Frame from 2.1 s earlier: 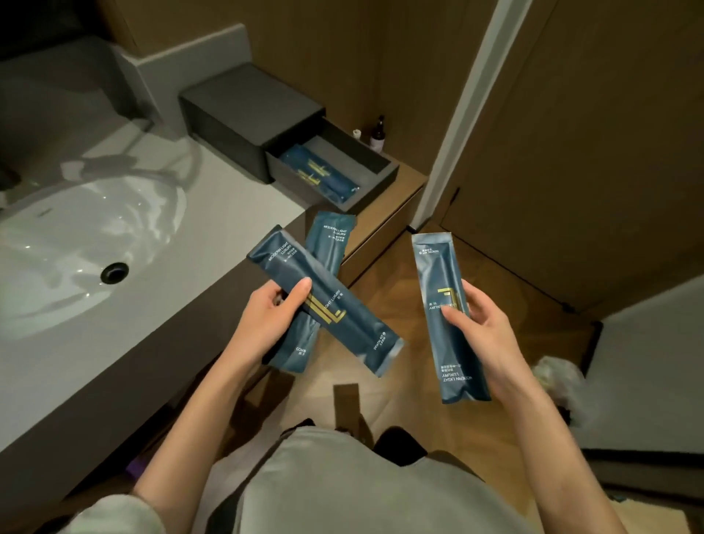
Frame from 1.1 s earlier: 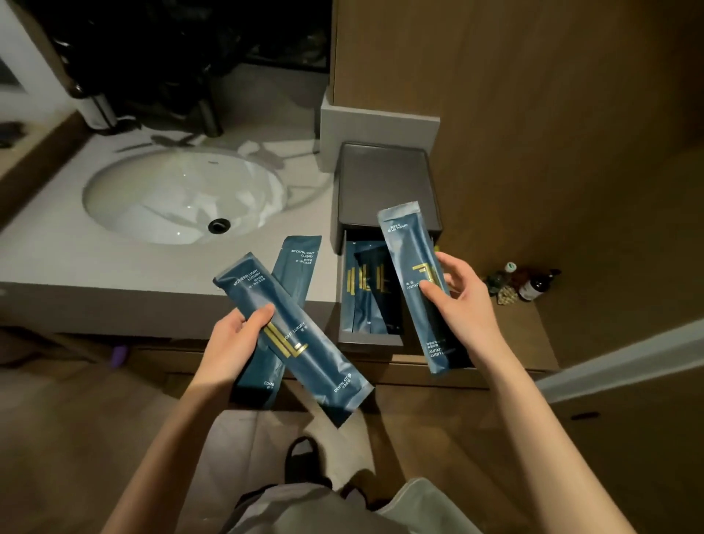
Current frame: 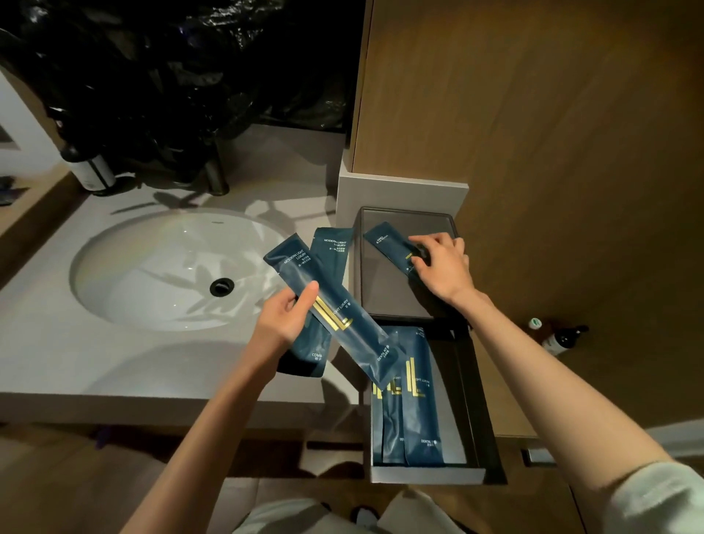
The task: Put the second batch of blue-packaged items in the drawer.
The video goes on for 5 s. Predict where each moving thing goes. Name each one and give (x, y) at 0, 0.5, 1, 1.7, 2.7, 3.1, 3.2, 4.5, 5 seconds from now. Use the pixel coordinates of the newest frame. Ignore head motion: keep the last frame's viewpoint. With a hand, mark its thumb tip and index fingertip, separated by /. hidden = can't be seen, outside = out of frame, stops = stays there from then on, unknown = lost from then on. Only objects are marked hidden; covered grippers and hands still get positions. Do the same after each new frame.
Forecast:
long blue amenity packet: (409, 259) (432, 277) stops
long blue amenity packet: (333, 310) (549, 420) outside (536, 471) (485, 445) (514, 438) stops
long blue amenity packet: (318, 299) (369, 312) (325, 326) (338, 356) (353, 361) stops
left hand: (319, 281)/(324, 304) (363, 305)/(379, 305) (336, 344)/(330, 309) (376, 381)/(340, 339) (383, 388)/(358, 352) (381, 387)/(360, 353) (381, 389)/(360, 355) (379, 390)/(363, 358) (383, 389)/(366, 358)
right hand: (415, 256)/(410, 237) (401, 331)/(402, 330) (493, 362)/(489, 351) (459, 385)/(446, 369) (451, 411)/(446, 346) (390, 378)/(398, 341) (391, 378)/(400, 340) (407, 376)/(409, 339) (379, 388)/(378, 346)

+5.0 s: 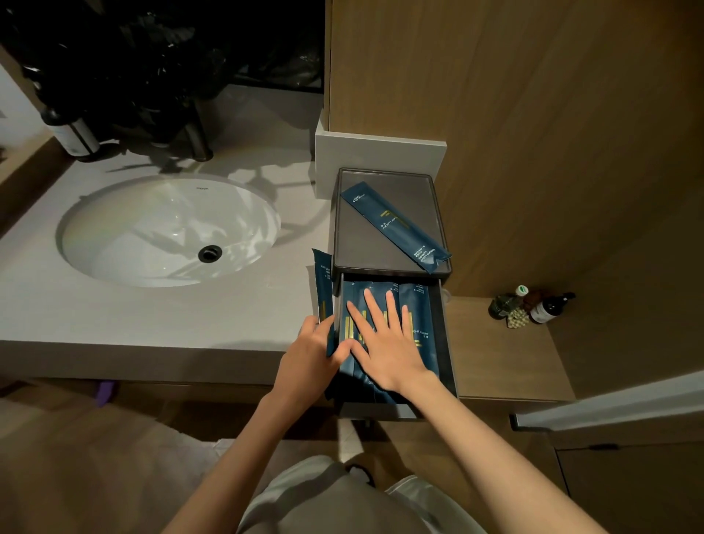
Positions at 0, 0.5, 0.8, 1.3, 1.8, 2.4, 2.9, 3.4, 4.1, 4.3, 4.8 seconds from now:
long blue amenity packet: (395, 227) (395, 227) (395, 227) (395, 227) (395, 227) (395, 227) (395, 227) (391, 224) (385, 220) (394, 247) (392, 258)
long blue amenity packet: (326, 310) (323, 311) (293, 298) (369, 314) (388, 349) (359, 335) stops
left hand: (352, 336)/(337, 309) (340, 332)/(332, 310) (292, 309)/(302, 292) (354, 310)/(346, 307) (343, 327)/(335, 308) (340, 340)/(339, 310) (342, 342)/(340, 310) (348, 333)/(339, 300) (350, 244)/(345, 203) (380, 235)/(382, 197) (379, 256)/(383, 256)
right hand: (349, 337)/(352, 300) (353, 332)/(357, 298) (371, 306)/(363, 278) (384, 291)/(385, 270) (398, 328)/(387, 312) (369, 330)/(368, 298) (368, 377)/(365, 311) (410, 252)/(413, 226) (418, 256)/(419, 207) (426, 270)/(412, 220) (451, 263)/(470, 203)

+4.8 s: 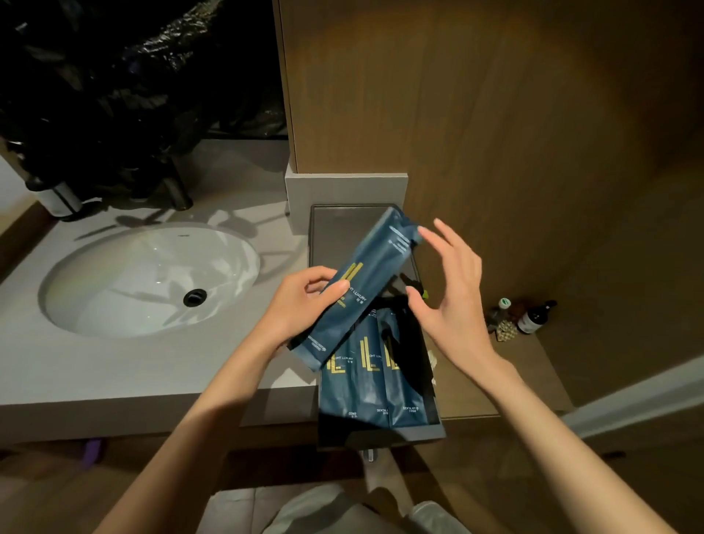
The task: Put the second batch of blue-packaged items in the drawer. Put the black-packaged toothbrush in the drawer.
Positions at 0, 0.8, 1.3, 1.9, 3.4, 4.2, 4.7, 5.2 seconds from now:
long blue amenity packet: (356, 286) (393, 393) (365, 365) (363, 364) (316, 397) hidden hidden hidden
left hand: (347, 286)/(350, 285) (327, 353)/(316, 323) (341, 382)/(319, 324) (339, 383)/(322, 326) outside outside outside outside
right hand: (411, 286)/(419, 230) (388, 360)/(378, 342) (374, 337)/(365, 324) (351, 373)/(350, 322) (161, 512)/(143, 487) outside outside outside

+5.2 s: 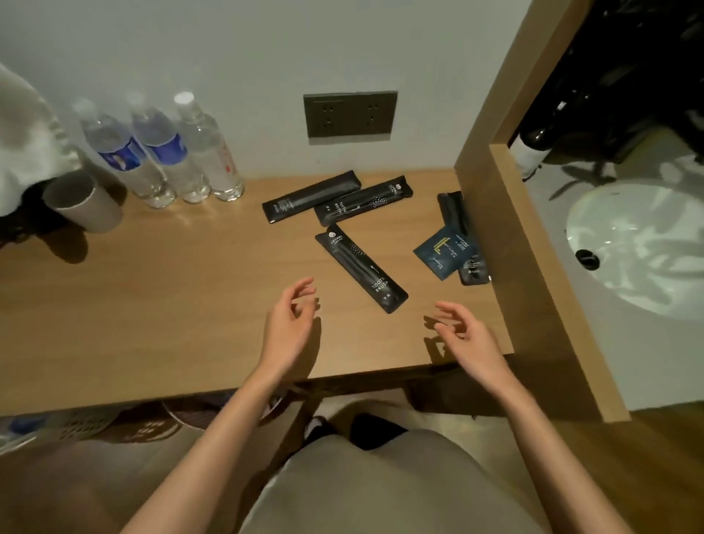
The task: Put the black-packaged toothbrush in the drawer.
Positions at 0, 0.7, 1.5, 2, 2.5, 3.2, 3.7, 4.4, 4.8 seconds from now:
black toothbrush packet: (362, 268) (362, 268) (347, 281) (332, 246) (310, 257) (281, 250) (275, 238) (277, 227) (296, 291)
black toothbrush packet: (463, 237) (463, 237) (461, 231) (461, 237) (382, 244) (300, 247) (291, 237) (291, 225) (314, 286)
black toothbrush packet: (364, 200) (364, 200) (364, 200) (364, 200) (364, 200) (364, 200) (361, 200) (365, 180) (408, 258)
small square blue sachet: (444, 252) (440, 247) (412, 246) stops
left hand: (311, 297)/(309, 275) (365, 285)/(370, 242) (348, 288)/(344, 270) (338, 248)/(329, 236) (318, 246)/(328, 236) (292, 231)/(294, 240) (288, 219)/(287, 230) (288, 208)/(291, 214) (309, 268)/(312, 273)
right hand: (436, 325)/(434, 301) (431, 268)/(442, 245) (455, 269)/(470, 240) (476, 257)/(482, 236) (423, 259)/(417, 244) (369, 223)/(365, 210) (363, 207)/(357, 188) (367, 178)/(367, 169) (409, 256)/(409, 247)

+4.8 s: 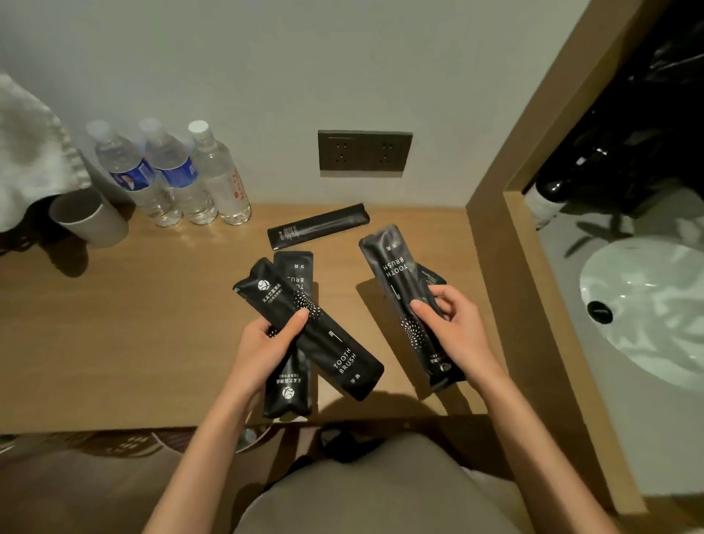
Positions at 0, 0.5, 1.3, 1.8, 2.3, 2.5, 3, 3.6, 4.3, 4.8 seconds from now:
black toothbrush packet: (290, 335) outside outside outside outside outside outside outside stops
black toothbrush packet: (310, 328) outside outside outside outside outside outside outside outside outside
black toothbrush packet: (411, 307) outside outside outside outside outside outside outside outside outside
left hand: (307, 311)/(309, 316) outside outside outside outside outside outside outside outside outside
right hand: (413, 306)/(414, 296) outside outside outside outside outside outside outside outside outside

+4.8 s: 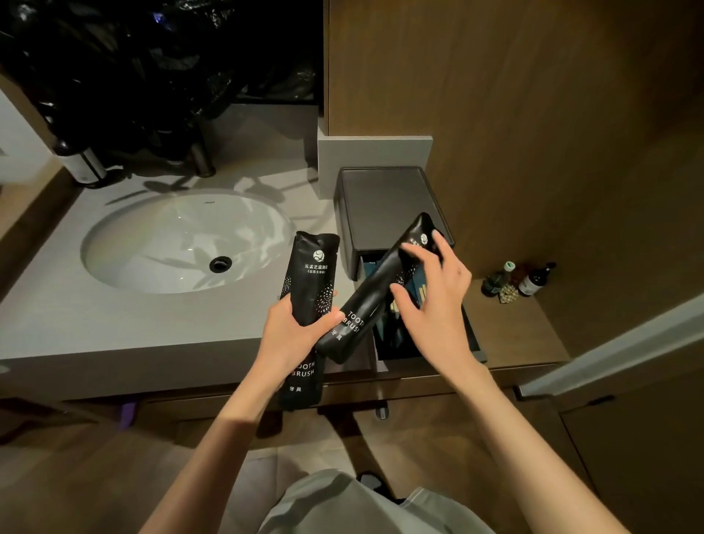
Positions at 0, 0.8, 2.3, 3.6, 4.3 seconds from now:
black toothbrush packet: (308, 319) (327, 320) (350, 340) (350, 342) (360, 305)
black toothbrush packet: (377, 288) (438, 301) (391, 303) stops
left hand: (342, 312)/(335, 295) (352, 299)/(330, 288) (375, 327)/(354, 305) (376, 328)/(357, 304) (352, 271)/(360, 266)
right hand: (394, 286)/(402, 245) (445, 291)/(435, 269) (398, 316)/(388, 286) (375, 314)/(378, 277) (394, 287)/(394, 279)

